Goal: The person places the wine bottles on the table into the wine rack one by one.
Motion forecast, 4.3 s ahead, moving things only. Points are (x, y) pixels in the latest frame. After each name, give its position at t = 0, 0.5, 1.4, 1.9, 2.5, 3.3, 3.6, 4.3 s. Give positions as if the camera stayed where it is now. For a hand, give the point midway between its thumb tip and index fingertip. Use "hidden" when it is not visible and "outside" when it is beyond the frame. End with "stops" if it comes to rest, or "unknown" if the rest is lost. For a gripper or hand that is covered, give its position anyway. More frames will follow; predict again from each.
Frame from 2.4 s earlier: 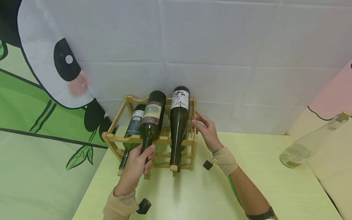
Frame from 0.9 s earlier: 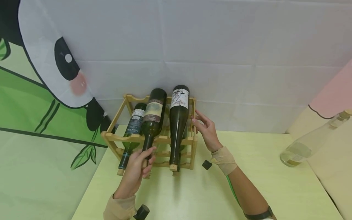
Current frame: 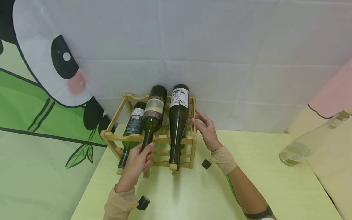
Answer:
left hand: (148, 148) (148, 148) (142, 143) (131, 131) (215, 144) (244, 152) (241, 155) (232, 155)
right hand: (189, 114) (189, 115) (203, 123) (226, 133) (250, 142) (298, 154) (295, 150) (288, 143)

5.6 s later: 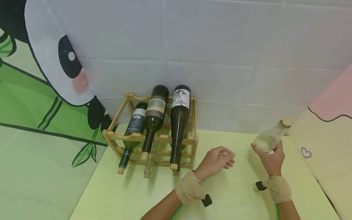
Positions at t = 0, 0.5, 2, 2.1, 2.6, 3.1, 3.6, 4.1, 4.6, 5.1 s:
clear wine bottle with white and gold label: (270, 139) (262, 141) (245, 150) (245, 150) (246, 152) (245, 150) (239, 136) (228, 124) (209, 110) (189, 100)
left hand: (229, 154) (229, 154) (238, 171) (237, 172) (233, 176) (231, 177) (221, 173) (211, 161) (197, 149) (184, 140)
right hand: (255, 141) (250, 140) (243, 140) (242, 140) (244, 138) (255, 133) (224, 137) (207, 129) (199, 123) (194, 120)

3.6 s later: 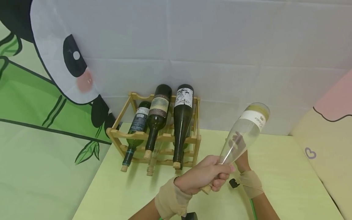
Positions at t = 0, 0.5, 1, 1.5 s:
clear wine bottle with white and gold label: (242, 134) (230, 122) (212, 108) (192, 99)
left hand: (224, 171) (214, 160) (200, 148) (187, 139)
right hand: (227, 136) (210, 128) (202, 122) (196, 119)

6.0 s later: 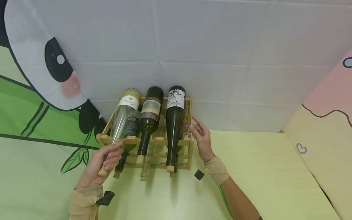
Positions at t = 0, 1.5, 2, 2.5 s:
left hand: (116, 145) (115, 144) (115, 143) (108, 145)
right hand: (187, 121) (187, 121) (187, 121) (192, 125)

